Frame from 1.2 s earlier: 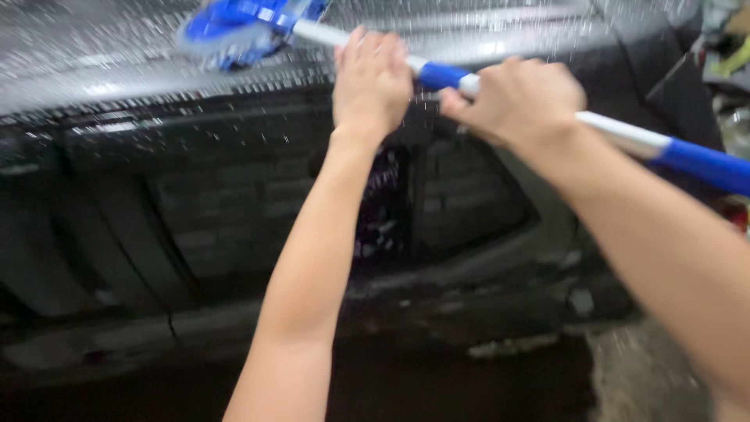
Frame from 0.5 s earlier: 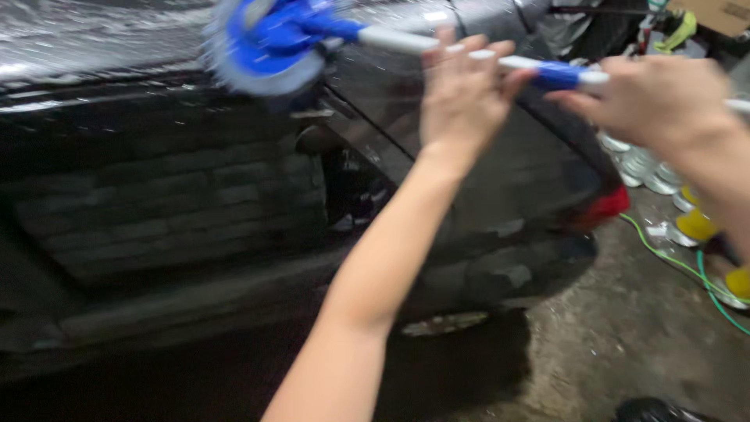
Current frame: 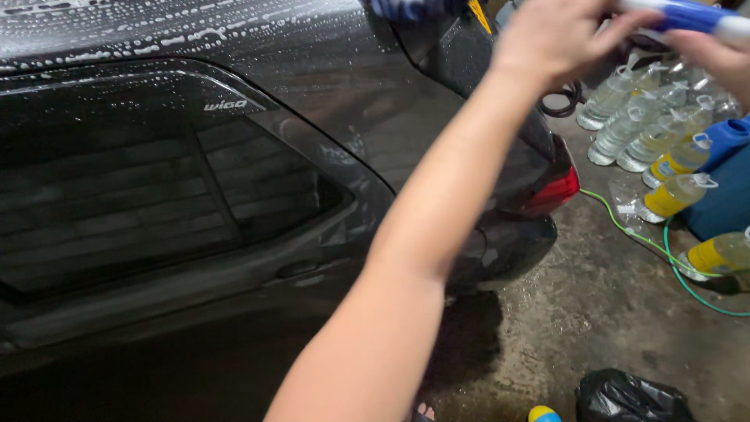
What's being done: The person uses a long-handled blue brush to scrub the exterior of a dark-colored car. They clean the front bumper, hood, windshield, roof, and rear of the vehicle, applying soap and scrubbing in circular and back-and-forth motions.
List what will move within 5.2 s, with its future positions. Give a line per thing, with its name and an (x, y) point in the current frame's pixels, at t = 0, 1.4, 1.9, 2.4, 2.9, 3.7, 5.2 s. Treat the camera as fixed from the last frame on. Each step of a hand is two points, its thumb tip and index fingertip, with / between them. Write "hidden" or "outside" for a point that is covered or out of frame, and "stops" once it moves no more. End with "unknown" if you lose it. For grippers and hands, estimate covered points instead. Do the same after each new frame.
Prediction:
long-handled blue and white brush: (686, 15) outside outside (447, 58) (632, 73) (353, 127) (615, 9)
left hand: (643, 22)/(620, 5) outside outside (428, 37)/(420, 37) (606, 63)/(603, 34) (334, 97)/(319, 105) outside
right hand: (628, 59)/(686, 55) outside outside/(545, 5) (454, 78)/(486, 83) (616, 91)/(627, 113) (359, 150)/(396, 146) (624, 21)/(653, 35)

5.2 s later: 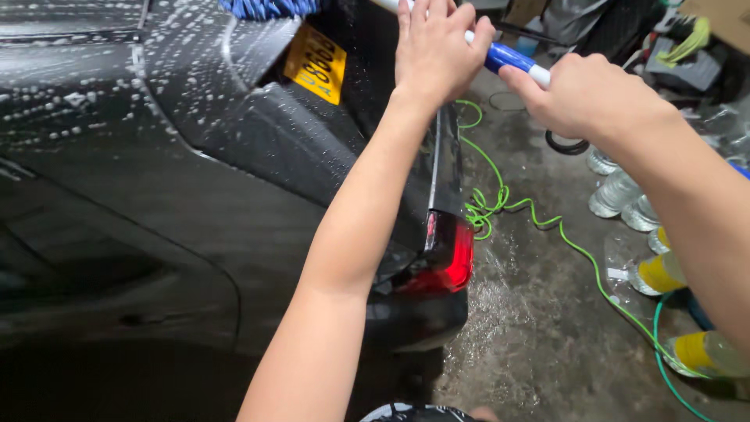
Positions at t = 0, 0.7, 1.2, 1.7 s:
long-handled blue and white brush: (506, 59) outside outside outside
left hand: (486, 26)/(468, 26) outside outside outside
right hand: (509, 79)/(563, 102) outside/(563, 6) outside outside

